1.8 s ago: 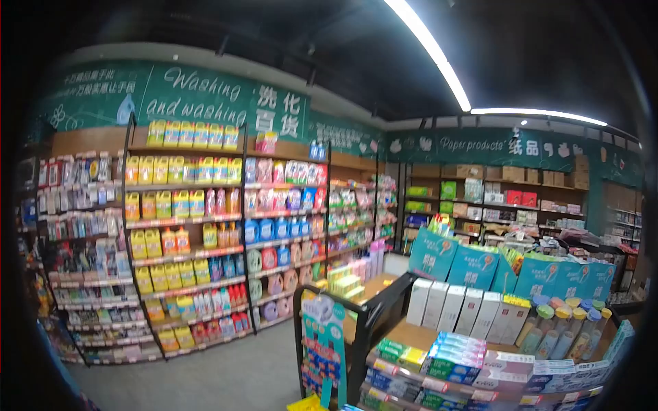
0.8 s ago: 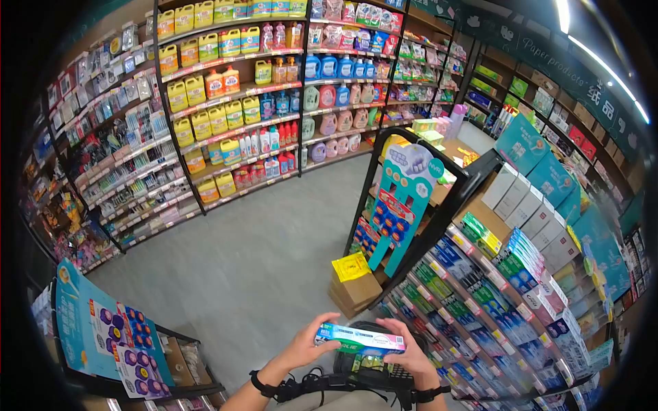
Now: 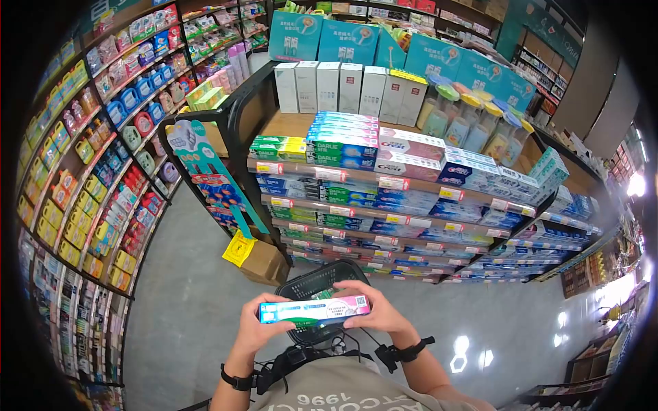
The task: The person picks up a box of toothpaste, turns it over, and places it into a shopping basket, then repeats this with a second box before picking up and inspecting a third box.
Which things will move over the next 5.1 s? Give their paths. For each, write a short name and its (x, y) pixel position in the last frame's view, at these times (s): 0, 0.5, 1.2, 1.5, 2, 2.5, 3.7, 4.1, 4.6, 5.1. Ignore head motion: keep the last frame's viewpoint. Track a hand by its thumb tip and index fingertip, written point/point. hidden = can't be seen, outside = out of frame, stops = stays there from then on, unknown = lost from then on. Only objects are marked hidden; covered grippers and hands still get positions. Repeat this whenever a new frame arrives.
green and blue Darlie toothpaste box: (314, 310) (307, 326) (297, 341) (298, 341) (306, 340) (307, 344) (308, 345) (307, 340) (302, 347) (310, 347)
left hand: (295, 325)/(287, 303) (292, 344)/(279, 322) (288, 364)/(270, 339) (288, 363)/(269, 340) (295, 363)/(276, 337) (296, 366)/(279, 343) (295, 366)/(280, 343) (293, 361)/(279, 336) (290, 367)/(275, 347) (297, 366)/(282, 346)
right hand: (344, 327)/(335, 285) (339, 341)/(326, 312) (327, 347)/(312, 324) (328, 346)/(313, 324) (335, 347)/(323, 324) (336, 350)/(322, 328) (336, 351)/(323, 329) (336, 350)/(325, 326) (330, 354)/(321, 332) (339, 352)/(331, 332)

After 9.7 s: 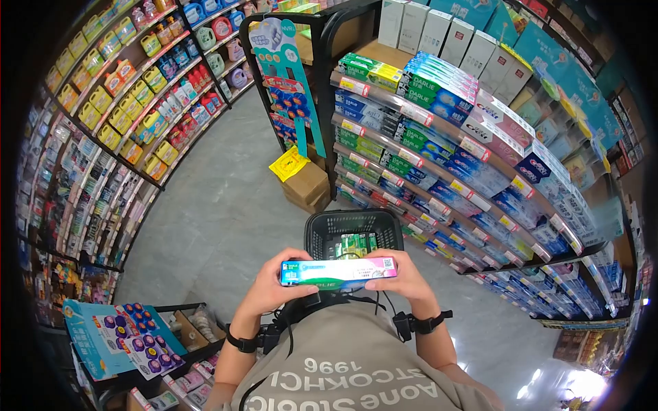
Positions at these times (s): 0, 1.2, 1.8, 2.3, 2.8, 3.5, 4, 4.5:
green and blue Darlie toothpaste box: (338, 272) (339, 280) (340, 277) (340, 272) (344, 270) (341, 276) (342, 265) (346, 261)
left hand: (316, 290)/(309, 263) (317, 294)/(314, 268) (318, 290)/(314, 265) (317, 285)/(314, 259) (321, 283)/(318, 258) (320, 289)/(315, 264) (319, 276)/(307, 233) (310, 278)/(303, 231)
right hand: (365, 288)/(363, 264) (365, 297)/(364, 274) (366, 292)/(364, 272) (366, 288)/(364, 268) (370, 285)/(368, 265) (368, 291)/(366, 270) (374, 289)/(384, 233) (379, 284)/(383, 249)

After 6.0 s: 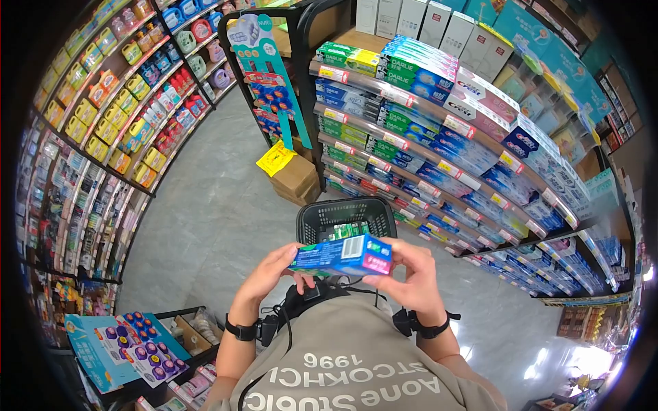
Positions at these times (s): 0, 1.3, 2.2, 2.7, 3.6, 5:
green and blue Darlie toothpaste box: (339, 257) (333, 253) (372, 261) (357, 252) (368, 205) (353, 226)
left hand: (295, 246)/(313, 255) (294, 238)/(300, 223) (331, 319)/(345, 299) (314, 307)/(326, 287) (303, 264)/(310, 246) (278, 263)/(282, 261)
right hand: (366, 279)/(372, 245) (358, 272)/(351, 238) (351, 264)/(355, 233) (348, 260)/(345, 238) (364, 225)/(365, 225) (372, 253)/(373, 254)

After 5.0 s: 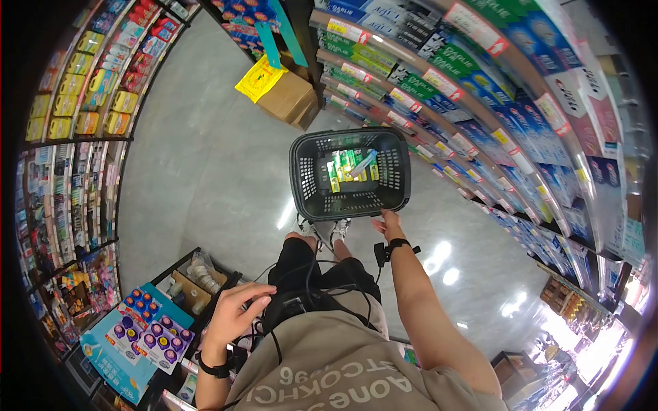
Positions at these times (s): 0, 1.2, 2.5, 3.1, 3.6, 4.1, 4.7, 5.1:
green and blue Darlie toothpaste box: (519, 26) (522, 2) (374, 214) (209, 336) (219, 340) (265, 348) (378, 367) (423, 351)
left hand: (267, 300)/(271, 292) (254, 332)/(259, 321) (210, 325)/(216, 306) (134, 352)/(143, 337) (132, 344)/(95, 273) (149, 327)/(152, 254) outside/(301, 366) outside/(413, 367)
right hand: (382, 209)/(382, 208) (560, 59)/(580, 44) (374, 259)/(388, 239) (211, 384)/(196, 341) (226, 395)/(243, 360) (282, 403)/outside outside/(443, 403) (454, 385)/(479, 362)

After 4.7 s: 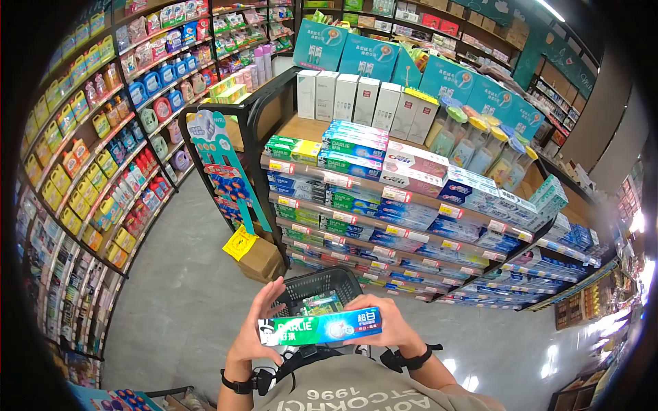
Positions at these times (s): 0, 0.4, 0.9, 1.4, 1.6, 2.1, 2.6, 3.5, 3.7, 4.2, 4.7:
green and blue Darlie toothpaste box: (320, 327) (361, 324) (400, 316) (408, 317) (403, 320) (396, 323) (364, 324) (356, 314) (364, 304) (377, 280) (383, 294)
left hand: (282, 369)/(271, 281) (346, 360)/(318, 289) (387, 343)/(373, 316) (394, 343)/(382, 317) (391, 346)/(377, 321) (384, 349)/(370, 324) (344, 348)/(335, 320) (336, 335)/(329, 308) (344, 327)/(336, 301) (360, 302)/(350, 277) (362, 316)/(355, 289)
right hand: (346, 342)/(348, 311) (384, 338)/(384, 311) (420, 325)/(419, 299) (428, 325)/(428, 300) (424, 326)/(423, 301) (417, 330)/(415, 306) (387, 335)/(390, 307) (378, 327)/(383, 303) (386, 315)/(389, 291) (399, 293)/(399, 268) (404, 308)/(407, 281)

